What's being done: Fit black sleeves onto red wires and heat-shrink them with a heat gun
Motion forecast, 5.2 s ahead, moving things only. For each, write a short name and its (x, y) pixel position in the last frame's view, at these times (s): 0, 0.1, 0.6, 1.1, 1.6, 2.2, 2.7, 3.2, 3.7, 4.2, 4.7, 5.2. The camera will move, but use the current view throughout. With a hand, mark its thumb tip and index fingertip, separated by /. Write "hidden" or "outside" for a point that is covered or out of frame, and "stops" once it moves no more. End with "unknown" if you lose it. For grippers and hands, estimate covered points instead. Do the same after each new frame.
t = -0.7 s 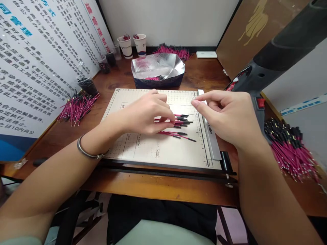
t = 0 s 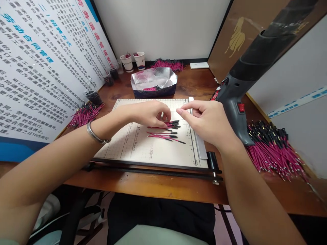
bunch of red wires with black sleeves: (167, 125) (167, 124) (168, 124) (153, 108) (150, 114) (158, 121) (85, 110) (90, 113) hidden hidden hidden hidden
left hand: (166, 126)/(166, 125) (165, 126)/(165, 125) (164, 126)/(158, 126) (153, 111)/(145, 113) (150, 118)/(141, 118) (159, 123)/(151, 122) (101, 107)/(78, 108) (102, 113)/(95, 113) (114, 108)/(97, 110) (167, 140)/(165, 135) (167, 159)/(164, 139) (157, 149)/(159, 136)
right hand: (178, 110)/(179, 116) (178, 109)/(179, 116) (179, 109)/(179, 116) (178, 110)/(178, 115) (177, 110)/(178, 116) (177, 110)/(178, 116) (176, 112)/(177, 117) (177, 112)/(179, 118) (175, 123)/(175, 126) (181, 140)/(179, 144) stops

